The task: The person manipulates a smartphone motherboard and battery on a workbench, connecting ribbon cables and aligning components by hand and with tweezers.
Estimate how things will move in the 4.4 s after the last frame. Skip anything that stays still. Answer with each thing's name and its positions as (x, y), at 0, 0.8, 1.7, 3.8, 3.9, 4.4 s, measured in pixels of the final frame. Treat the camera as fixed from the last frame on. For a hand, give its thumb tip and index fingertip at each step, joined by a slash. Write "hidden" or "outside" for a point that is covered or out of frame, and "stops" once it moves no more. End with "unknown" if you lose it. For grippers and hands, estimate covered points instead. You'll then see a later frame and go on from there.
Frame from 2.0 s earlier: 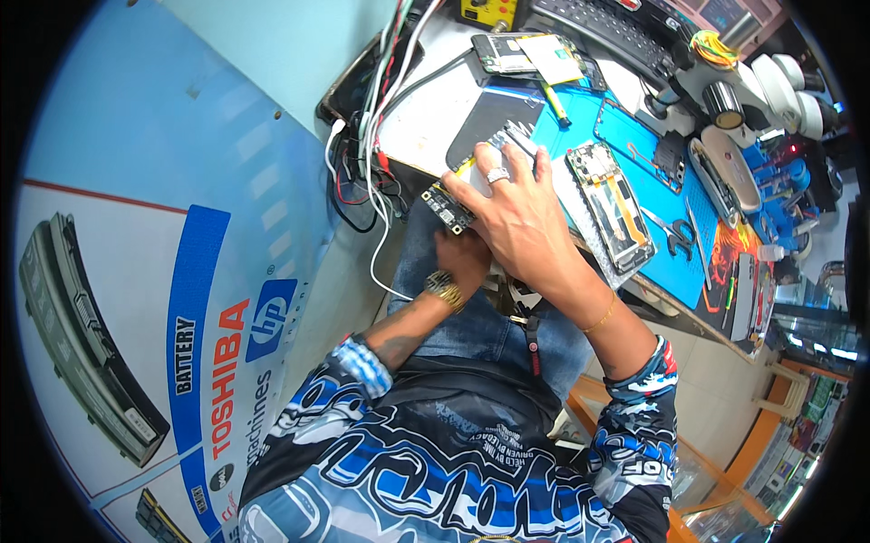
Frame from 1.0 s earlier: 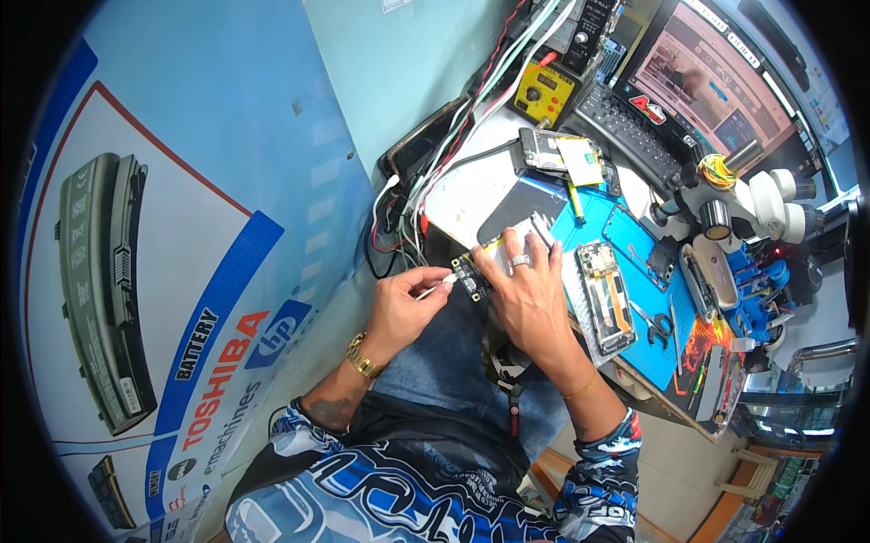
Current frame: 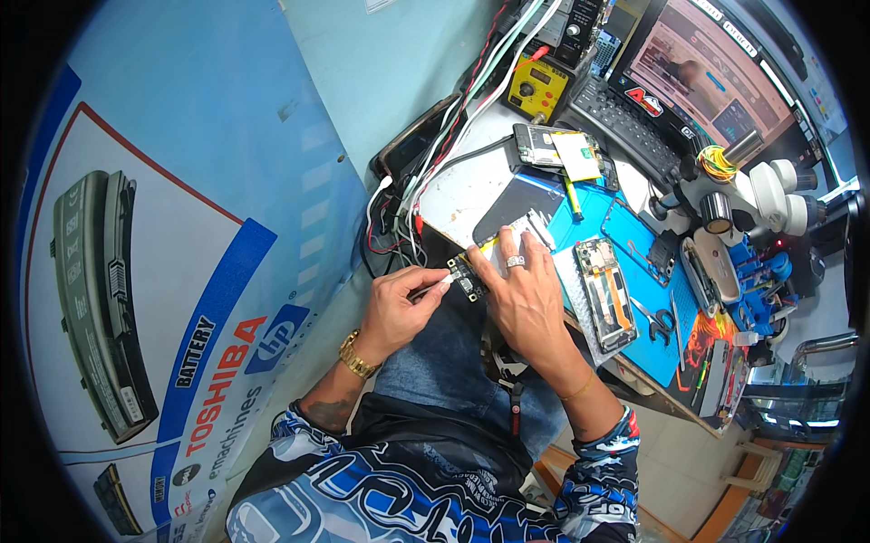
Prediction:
silver phone battery with yellow edges: (496, 252) (494, 252) (495, 248) (503, 270) (501, 270) (486, 265)
left hand: (444, 285)/(446, 273) (474, 237)/(470, 222) (471, 236)/(467, 218) (466, 249)/(469, 226) (465, 250)/(468, 226) (450, 243)/(448, 216)
right hand: (500, 280)/(479, 244) (494, 281)/(478, 246) (490, 279)/(479, 246) (474, 407)/(464, 376) (475, 399)/(466, 374) (475, 350)/(472, 337)

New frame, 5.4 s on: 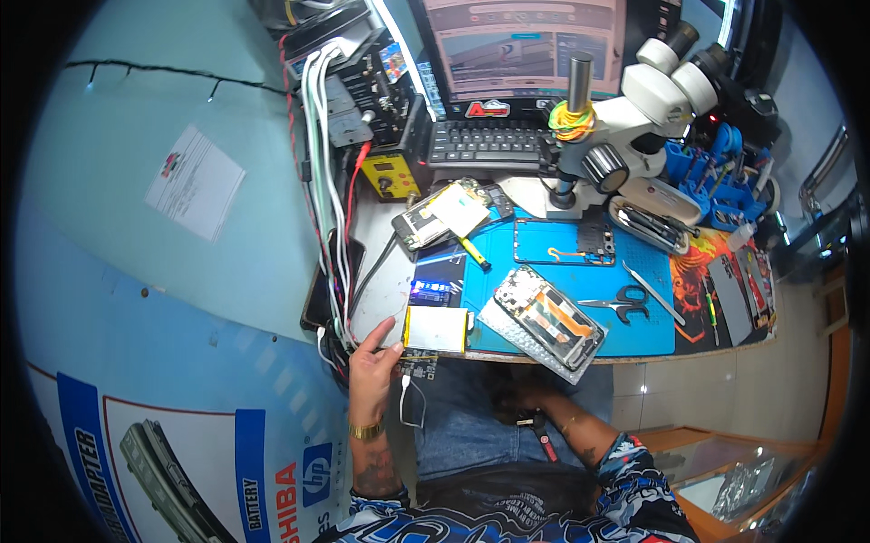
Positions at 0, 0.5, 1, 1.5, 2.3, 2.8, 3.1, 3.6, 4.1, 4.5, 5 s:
right hand: (500, 406)/(494, 395) (499, 408)/(493, 394) (491, 399)/(492, 389) (485, 389)/(486, 383) (497, 405)/(493, 387) (500, 405)/(494, 392) (498, 407)/(495, 393) (503, 403)/(498, 390) (504, 405)/(497, 394) (499, 405)/(498, 395) outside/(489, 534)

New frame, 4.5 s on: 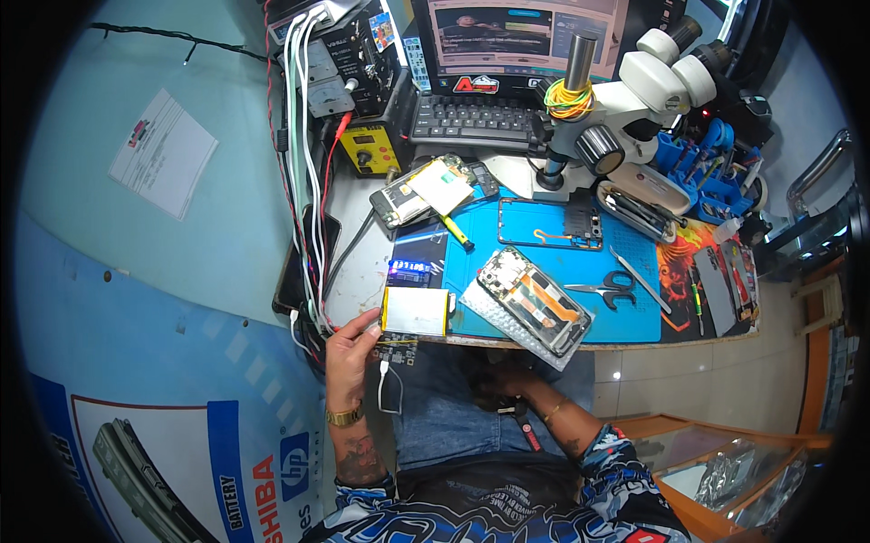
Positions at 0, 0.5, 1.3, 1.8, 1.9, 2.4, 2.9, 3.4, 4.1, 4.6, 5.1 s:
right hand: (479, 390)/(476, 379) (651, 539)/(494, 535) outside (479, 517)/(444, 490) (476, 434)/(454, 414) (499, 361)/(492, 358) (502, 385)/(486, 377) (553, 324)/(546, 312) (535, 319)/(530, 306) (537, 314)/(528, 300) (536, 311)/(525, 298)

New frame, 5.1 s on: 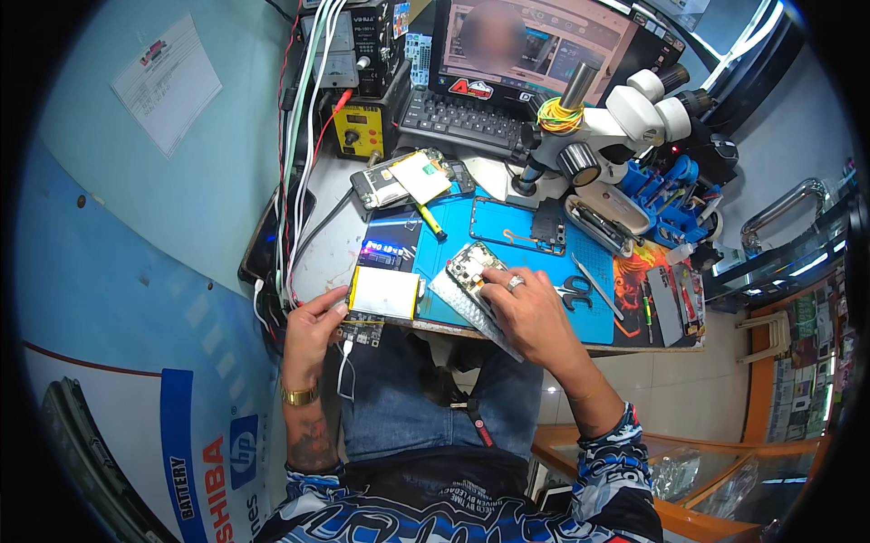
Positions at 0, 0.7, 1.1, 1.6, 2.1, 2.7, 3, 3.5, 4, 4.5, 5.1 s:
silver phone battery with yellow edges: (385, 292) (385, 293) (386, 295) (371, 292) (370, 286) (370, 288) (370, 289) (372, 289) (363, 288) (368, 291) (376, 287)
black battery charging board with LED display: (372, 295) (373, 295) (376, 297) (361, 291) (360, 283) (360, 285) (361, 288) (363, 287) (353, 288) (356, 293) (364, 290)
left hand: (343, 307)/(346, 289) (344, 307)/(347, 288) (344, 309)/(347, 291) (332, 309)/(337, 290) (332, 315)/(340, 297) (333, 319)/(343, 300) (333, 317)/(340, 297) (334, 322)/(342, 301) (327, 302)/(331, 282) (330, 306)/(333, 285) (335, 302)/(338, 284)
right hand: (500, 305)/(491, 291) (501, 279)/(496, 271) (502, 280)/(495, 270) (490, 286)/(486, 273) (570, 346)/(573, 335) (501, 344)/(504, 339) (500, 337)/(504, 342) (499, 337)/(505, 341) (504, 341)/(508, 344) (493, 338)/(497, 338) (491, 344)/(496, 335)

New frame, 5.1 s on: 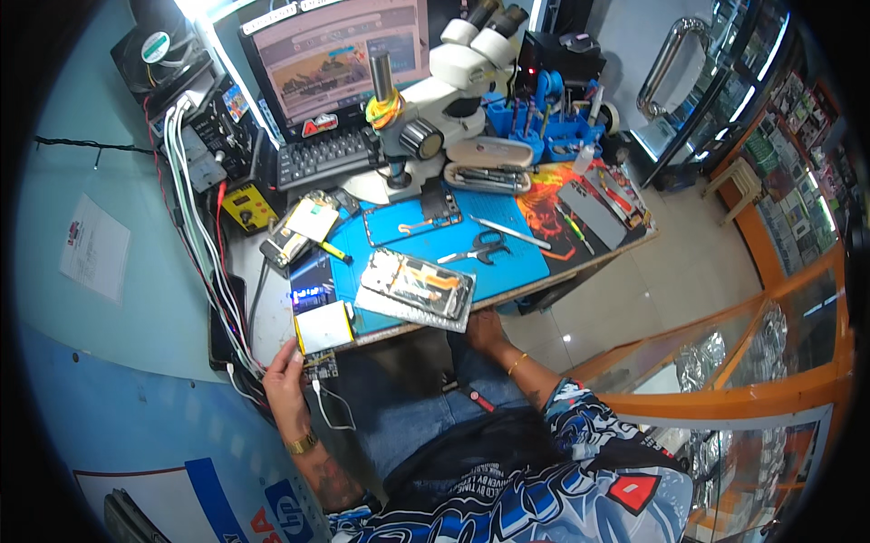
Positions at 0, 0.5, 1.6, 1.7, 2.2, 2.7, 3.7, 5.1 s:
right hand: (461, 327)/(462, 317) (458, 355)/(460, 324) (468, 357)/(478, 317) (466, 350)/(477, 311) (461, 338)/(483, 309) (479, 331)/(485, 311) (481, 335)/(488, 315) (470, 337)/(485, 313)

